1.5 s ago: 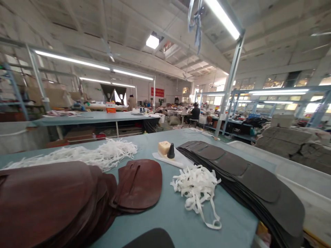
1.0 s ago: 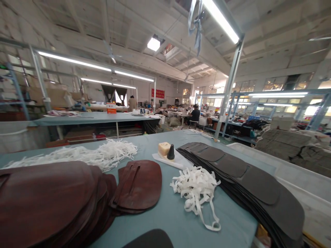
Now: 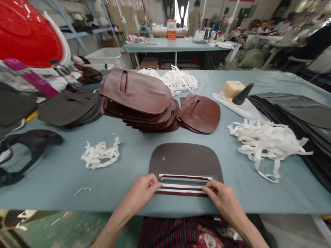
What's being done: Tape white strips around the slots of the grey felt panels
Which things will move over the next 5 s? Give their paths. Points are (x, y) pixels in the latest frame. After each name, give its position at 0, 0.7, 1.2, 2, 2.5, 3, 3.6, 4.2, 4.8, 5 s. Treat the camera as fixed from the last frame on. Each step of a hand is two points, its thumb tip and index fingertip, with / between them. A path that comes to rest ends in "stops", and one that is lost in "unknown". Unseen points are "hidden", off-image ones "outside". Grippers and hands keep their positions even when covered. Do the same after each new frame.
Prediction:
slotted panel, grey felt with brown leather face: (185, 166) (185, 166) (185, 166) (185, 166) (185, 166) (185, 166) (182, 156) (183, 158) stops
white tape strip: (181, 191) (179, 179) (179, 178) (178, 179) (181, 179) (178, 178) (175, 172) (170, 171) (169, 172) (179, 176)
left hand: (161, 184)/(156, 189) (153, 172)/(153, 176) (150, 171)/(151, 174) (154, 170)/(153, 168) (149, 185)/(163, 172) (159, 187)/(169, 174) (163, 171)/(163, 162) (161, 171)/(161, 163) (161, 171)/(160, 166) (160, 172)/(160, 167)
right hand: (205, 187)/(207, 194) (204, 177)/(205, 182) (203, 176)/(205, 182) (207, 176)/(206, 181) (208, 179)/(207, 181) (207, 178)/(207, 180) (191, 169)/(188, 172) (184, 166)/(183, 169) (179, 165)/(180, 168) (169, 163)/(166, 165)

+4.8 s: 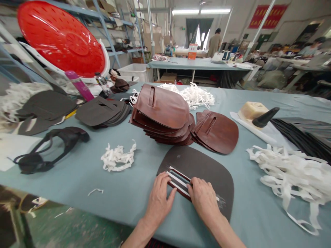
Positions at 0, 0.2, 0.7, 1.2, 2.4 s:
white tape strip: (180, 190) (190, 198) (184, 197) (195, 202) hidden
left hand: (172, 188)/(172, 182) (171, 188)/(172, 183) (170, 189)/(176, 177) (173, 189)/(177, 177) unknown
right hand: (191, 185)/(192, 188) (181, 180)/(178, 181) (189, 195)/(184, 188) (226, 218)/(218, 215) outside

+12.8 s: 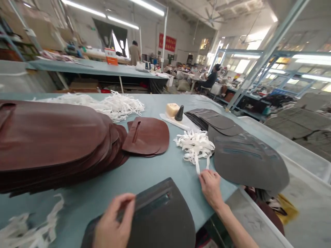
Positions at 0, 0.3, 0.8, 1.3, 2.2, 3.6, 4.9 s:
white tape strip: (198, 165) (194, 165) (175, 190) (130, 240) (128, 205) (126, 204) (127, 218)
left hand: (134, 202)/(130, 199) (194, 169)/(193, 174) (176, 200)/(173, 208) outside (97, 222)/(95, 232) (121, 220)/(120, 205) (101, 230)/(107, 206)
right hand: (201, 176)/(200, 178) (194, 183)/(190, 185) (194, 156)/(189, 155) (165, 218)/(164, 224) (167, 185)/(171, 190) (158, 194)/(151, 190) (112, 215)/(107, 212)

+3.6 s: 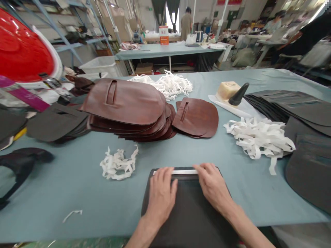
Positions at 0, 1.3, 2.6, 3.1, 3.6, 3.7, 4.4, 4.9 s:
white tape strip: (184, 172) (189, 180) (184, 178) (185, 169) stops
white tape strip: hidden hidden hidden hidden (172, 151) (176, 157) (158, 172) (170, 180)
left hand: (172, 180)/(171, 170) (158, 179)/(162, 166) (162, 182)/(169, 173) (126, 167)/(121, 160) (114, 171)/(115, 164) (122, 167)/(115, 158) (149, 170)/(152, 171) (150, 167)/(155, 169)
right hand: (203, 175)/(196, 169) (165, 173)/(161, 170) (209, 190)/(206, 182) (144, 158)/(145, 157) (174, 145)/(176, 149) (180, 149)/(182, 152) (168, 166)/(171, 172) (185, 182)/(187, 191)

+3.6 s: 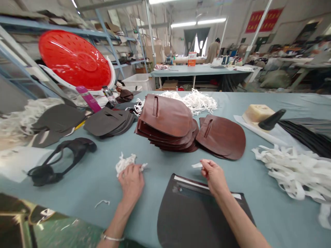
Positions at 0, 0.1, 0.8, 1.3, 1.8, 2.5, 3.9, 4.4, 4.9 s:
white tape strip: (197, 165) (201, 172) (183, 184) (195, 195) (202, 205) (206, 210) (206, 202) stops
left hand: (141, 172)/(142, 166) (149, 170)/(145, 161) (176, 179)/(177, 181) (177, 177)/(180, 180) (170, 177)/(172, 177) (184, 202)/(181, 207) (177, 194)/(177, 198) (184, 205)/(185, 195) (192, 216)/(195, 198)
right hand: (200, 160)/(200, 164) (207, 166)/(206, 169) (194, 180)/(195, 186) (210, 201)/(210, 212) (224, 212)/(224, 219) (232, 216)/(237, 227) (238, 212)/(238, 219) (244, 217)/(243, 221) (244, 216)/(243, 219)

